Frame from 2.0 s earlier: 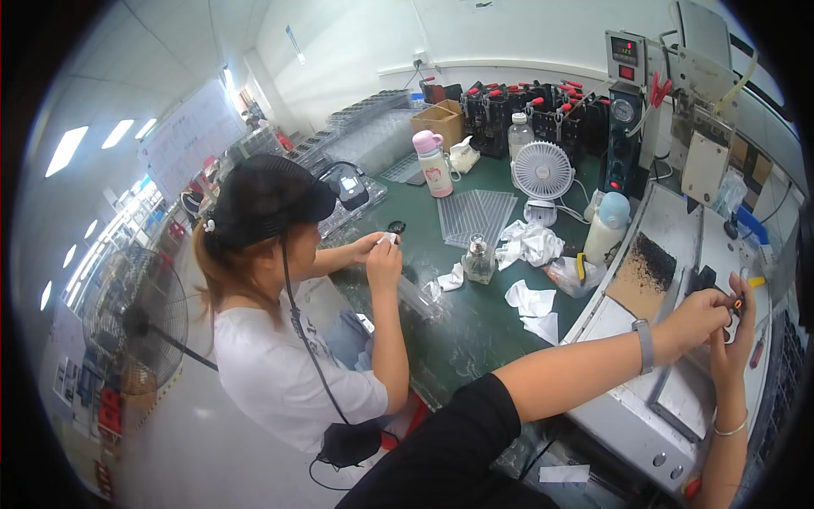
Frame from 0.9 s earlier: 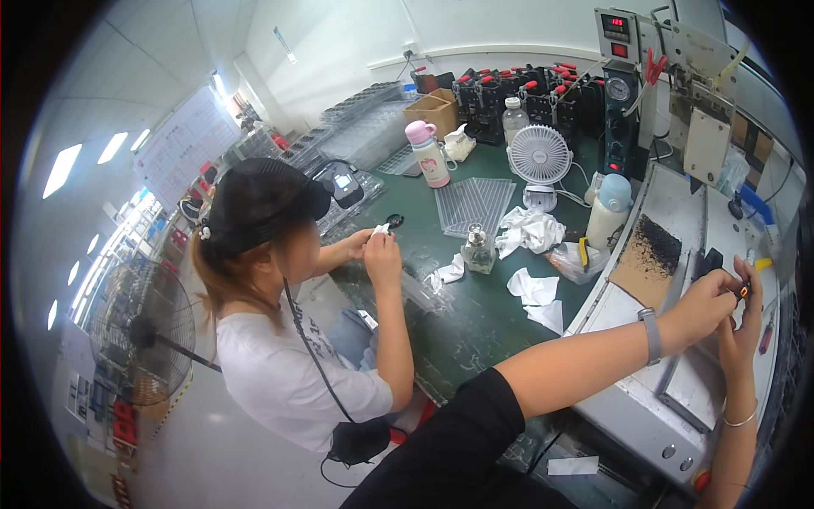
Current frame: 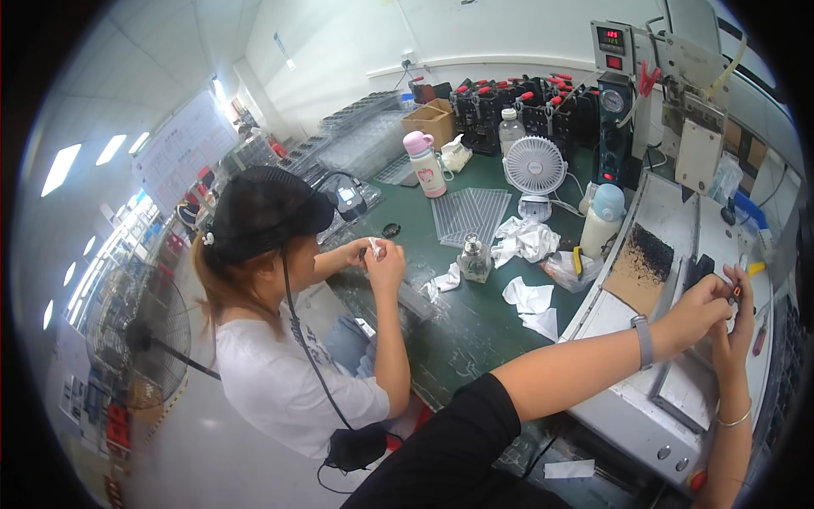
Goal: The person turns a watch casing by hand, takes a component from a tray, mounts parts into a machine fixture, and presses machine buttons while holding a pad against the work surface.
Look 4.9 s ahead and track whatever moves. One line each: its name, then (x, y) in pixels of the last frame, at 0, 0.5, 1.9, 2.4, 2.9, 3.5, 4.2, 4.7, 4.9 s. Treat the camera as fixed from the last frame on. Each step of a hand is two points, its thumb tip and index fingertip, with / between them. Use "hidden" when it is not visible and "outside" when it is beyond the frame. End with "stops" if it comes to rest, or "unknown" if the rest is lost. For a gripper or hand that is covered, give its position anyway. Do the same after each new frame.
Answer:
black watch casing with orange button: (734, 294) (732, 296) (728, 298) (732, 296) (732, 300) (724, 300) (714, 297) (715, 303) (714, 303)
left hand: (723, 311)/(729, 297) (722, 309)/(730, 298) (716, 309)/(727, 296) (723, 306)/(730, 299) (730, 308)/(735, 296) (712, 314)/(724, 286) (704, 320)/(716, 283) stops
right hand: (717, 315)/(736, 268) (715, 314)/(737, 269) (712, 313)/(735, 270) (716, 312)/(737, 269) (719, 312)/(742, 271) (703, 314)/(741, 273) (694, 315)/(733, 274) stops

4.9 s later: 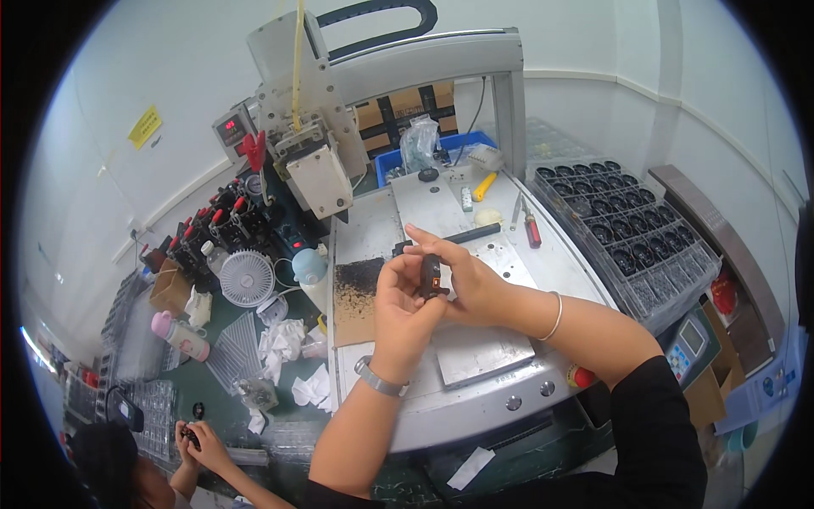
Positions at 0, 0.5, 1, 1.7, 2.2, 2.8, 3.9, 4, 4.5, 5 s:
black watch casing with orange button: (431, 275) (430, 277) (433, 280) (433, 289) stops
left hand: (439, 297)/(421, 259) (439, 298)/(421, 259) (436, 302)/(423, 261) (432, 312)/(425, 262) (436, 313)/(426, 265) (441, 313)/(433, 260) (443, 315)/(435, 256) (443, 315)/(434, 255) (446, 311)/(436, 259) (449, 311)/(435, 257)
right hand: (427, 299)/(423, 247) (425, 305)/(422, 249) (429, 309)/(421, 251) (430, 312)/(418, 264) (433, 314)/(418, 266) (436, 315)/(421, 267) (435, 318)/(417, 266) (435, 320)/(417, 267) (439, 318)/(410, 251) (438, 317)/(413, 256)

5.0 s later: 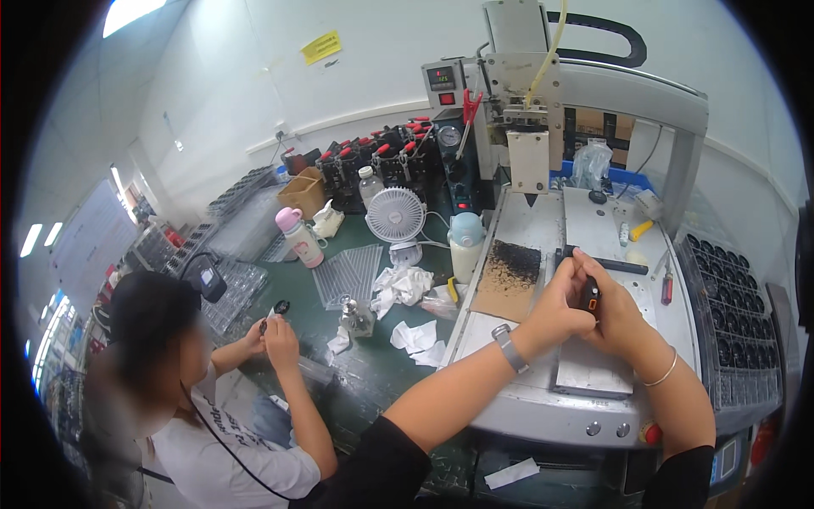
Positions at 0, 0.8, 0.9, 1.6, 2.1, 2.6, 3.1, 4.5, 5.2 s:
left hand: (591, 320)/(598, 269) (597, 314)/(598, 273) (599, 319)/(603, 274) (599, 322)/(606, 267) (613, 321)/(606, 267) stops

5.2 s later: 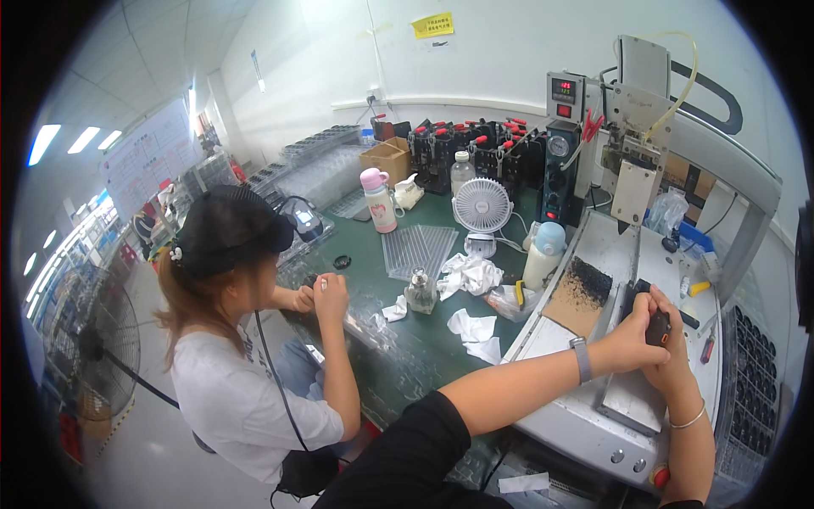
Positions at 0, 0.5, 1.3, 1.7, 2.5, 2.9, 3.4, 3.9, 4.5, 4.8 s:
left hand: (664, 358)/(659, 312) (664, 356)/(656, 312) (664, 354)/(659, 312) (666, 350)/(655, 308) (667, 351)/(651, 312) (666, 350)/(651, 310) (664, 350)/(649, 312) (666, 346)/(653, 306) (656, 460)/(681, 412) (661, 476)/(692, 417)
right hand: (637, 344)/(661, 300) (637, 344)/(661, 300) (637, 344)/(660, 299) (638, 343)/(657, 298) (638, 348)/(656, 302) (637, 348)/(656, 301) (636, 349)/(654, 303) (635, 346)/(654, 302) (629, 331)/(650, 287) (642, 331)/(662, 289)

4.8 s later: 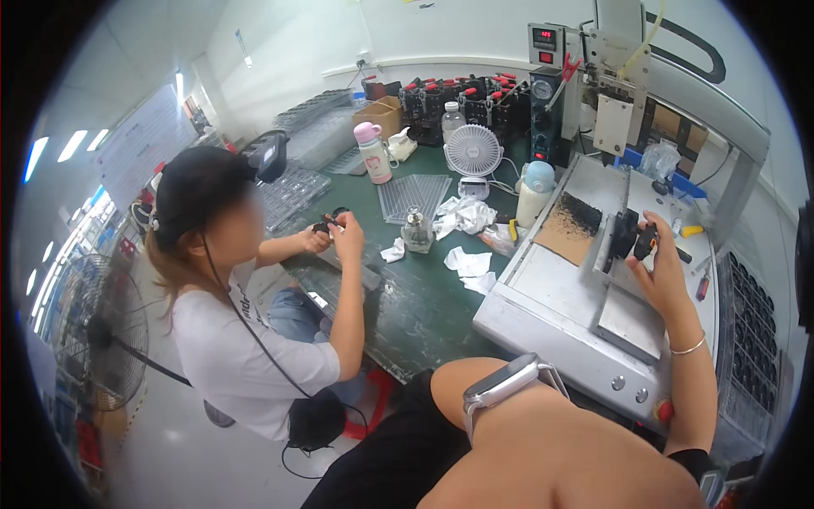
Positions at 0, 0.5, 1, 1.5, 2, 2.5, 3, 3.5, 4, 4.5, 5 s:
black watch casing with orange button: (645, 242) (651, 250) (467, 225) (397, 287) stops
black watch casing with orange button: (332, 221) (332, 221) (332, 221) (332, 221) (417, 217) (445, 303) (445, 319) (442, 335) (454, 341) (441, 349) (426, 353)
left hand: (664, 380)/(687, 306) (670, 294)/(657, 199) (488, 239)/(472, 204) (401, 245)/(390, 214) (415, 228)/(406, 210) (441, 316)/(414, 292) (441, 334)/(413, 307) (446, 351)/(422, 324) (455, 364)/(448, 357) (462, 353)/(470, 372) (430, 356)/(439, 374)
right hand: (633, 255)/(649, 214) (632, 260)/(656, 216) (620, 285)/(645, 224) (610, 282)/(629, 237) (612, 282)/(627, 238) (617, 276)/(630, 234) stops

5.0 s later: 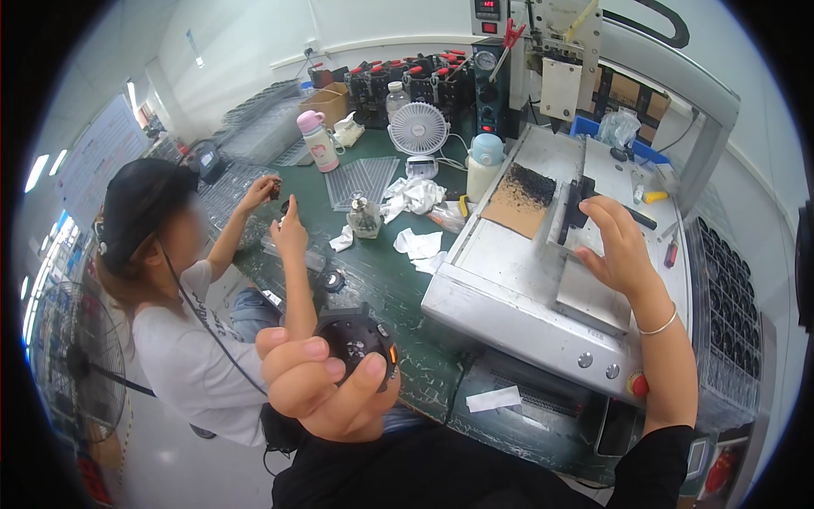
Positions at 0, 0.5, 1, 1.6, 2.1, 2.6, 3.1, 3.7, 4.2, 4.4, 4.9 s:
black watch casing with orange button: (356, 349) (374, 345) (377, 352) (370, 364) (354, 295) (353, 253) (359, 255) (363, 259) (363, 253) (363, 254) (316, 299)
left hand: (367, 351)/(373, 370) (396, 350)/(353, 335) (379, 366)/(349, 337) (347, 382)/(344, 331) (339, 299)/(337, 272) (346, 244)/(345, 237) (356, 238)/(357, 233) (360, 245)/(359, 239) (360, 246)/(359, 237) (359, 242)/(353, 234) (340, 281)/(319, 282)

